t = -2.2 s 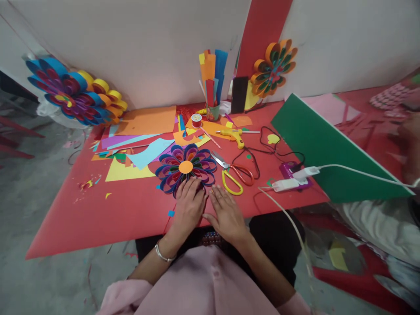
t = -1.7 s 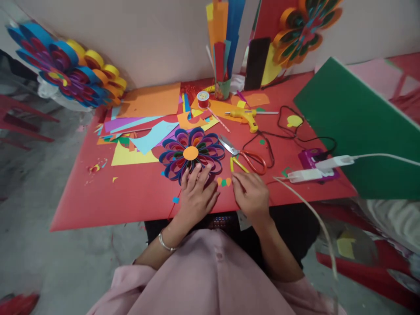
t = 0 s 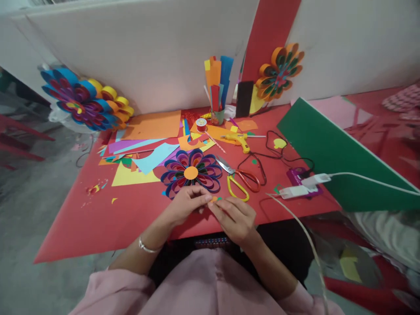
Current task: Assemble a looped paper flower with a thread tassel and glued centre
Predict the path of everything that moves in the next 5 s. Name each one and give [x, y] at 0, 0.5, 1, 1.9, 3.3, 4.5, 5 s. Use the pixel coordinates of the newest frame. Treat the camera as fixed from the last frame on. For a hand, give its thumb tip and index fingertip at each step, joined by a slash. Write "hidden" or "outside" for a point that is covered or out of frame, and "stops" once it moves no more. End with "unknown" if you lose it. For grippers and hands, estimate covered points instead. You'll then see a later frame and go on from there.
yellow hot glue gun: [237, 139] [237, 139] [238, 138] [218, 137] [241, 106] [211, 143] [211, 144]
small orange paper petal: [214, 199] [187, 165] [188, 166] [185, 166] [181, 158] [184, 162] [186, 163]
left hand: [215, 196]/[210, 202] [189, 162]/[190, 166] [185, 163]/[186, 165] [185, 161]/[186, 164] [177, 158]/[179, 160] [179, 166]/[185, 164] [180, 167]/[186, 166]
right hand: [217, 208]/[207, 204] [220, 177]/[216, 171] [244, 145]/[247, 140] [210, 151]/[222, 140] [222, 130]/[243, 116] [215, 151]/[220, 147] [217, 151]/[220, 147]

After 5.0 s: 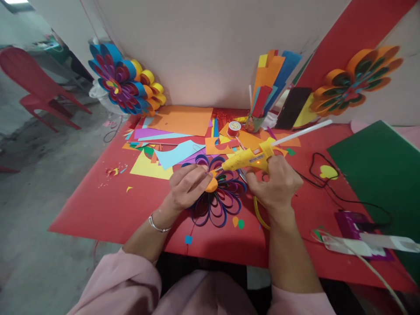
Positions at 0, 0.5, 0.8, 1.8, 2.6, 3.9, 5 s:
yellow hot glue gun: [249, 157] [250, 159] [251, 158] [252, 159] [284, 156] [263, 161] [263, 161]
small orange paper petal: [214, 173] [214, 175] [215, 177] [215, 178] [211, 174] [208, 180] [210, 180]
left hand: [205, 175]/[215, 178] [205, 176]/[214, 179] [206, 177]/[217, 180] [205, 180]/[219, 185] [207, 171]/[208, 171] [203, 175]/[202, 179] [205, 176]/[203, 178]
right hand: [253, 167]/[260, 164] [256, 169]/[261, 163] [256, 169]/[262, 162] [258, 169]/[263, 159] [282, 167]/[292, 160] [225, 180]/[220, 177] [218, 188]/[211, 184]

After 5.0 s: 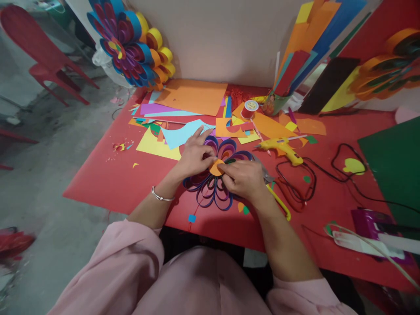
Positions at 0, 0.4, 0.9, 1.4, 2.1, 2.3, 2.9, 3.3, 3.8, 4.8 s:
left hand: [213, 158]/[210, 161] [212, 158]/[210, 160] [213, 158]/[211, 160] [213, 158]/[212, 160] [206, 160]/[214, 161] [206, 161]/[216, 163] [206, 161]/[217, 164] [206, 162]/[218, 165] [207, 161]/[219, 164] [207, 160]/[219, 161]

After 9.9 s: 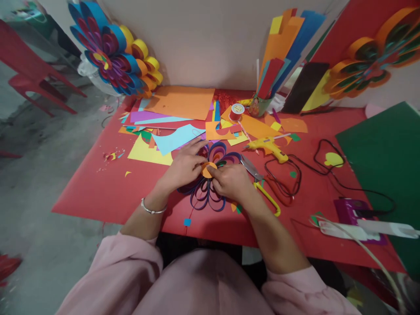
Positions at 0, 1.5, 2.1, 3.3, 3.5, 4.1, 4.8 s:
small orange paper petal: [234, 207] [234, 207] hidden [233, 210] [232, 210] [215, 189] [177, 188]
left hand: [199, 164]/[209, 165] [176, 176]/[178, 174] [174, 173]/[173, 167] [208, 211]/[208, 201] [208, 211]/[208, 202] [202, 194]/[203, 184] [175, 186]/[176, 185]
right hand: [214, 177]/[208, 167] [243, 164]/[238, 166] [248, 202]/[242, 197] [234, 204]/[236, 205] [234, 205]/[237, 208] [222, 183]/[214, 184] [239, 176]/[237, 170]

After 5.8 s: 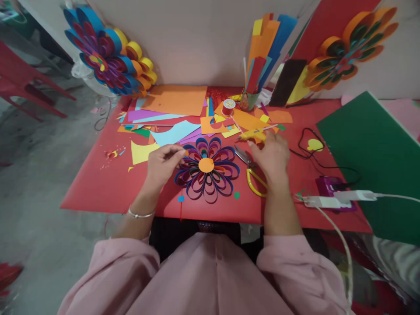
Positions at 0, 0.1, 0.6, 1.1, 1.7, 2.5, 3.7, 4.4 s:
yellow hot glue gun: [256, 136] [256, 135] [254, 136] [250, 128] [223, 141] [233, 136] [235, 135] [231, 136]
small orange paper petal: [186, 152] [195, 148] [201, 157] [200, 156] [198, 158] [203, 156] stops
left hand: [184, 152]/[184, 154] [191, 148]/[192, 151] [199, 153]/[198, 156] [198, 153]/[198, 157] [196, 156]/[197, 158] [196, 159]/[200, 160] [197, 163]/[204, 161] [199, 163]/[204, 160]
right hand: [250, 144]/[262, 136] [245, 141]/[263, 134] [247, 143]/[261, 139] [244, 138]/[254, 134] [230, 148]/[232, 138] [237, 143]/[242, 133] stops

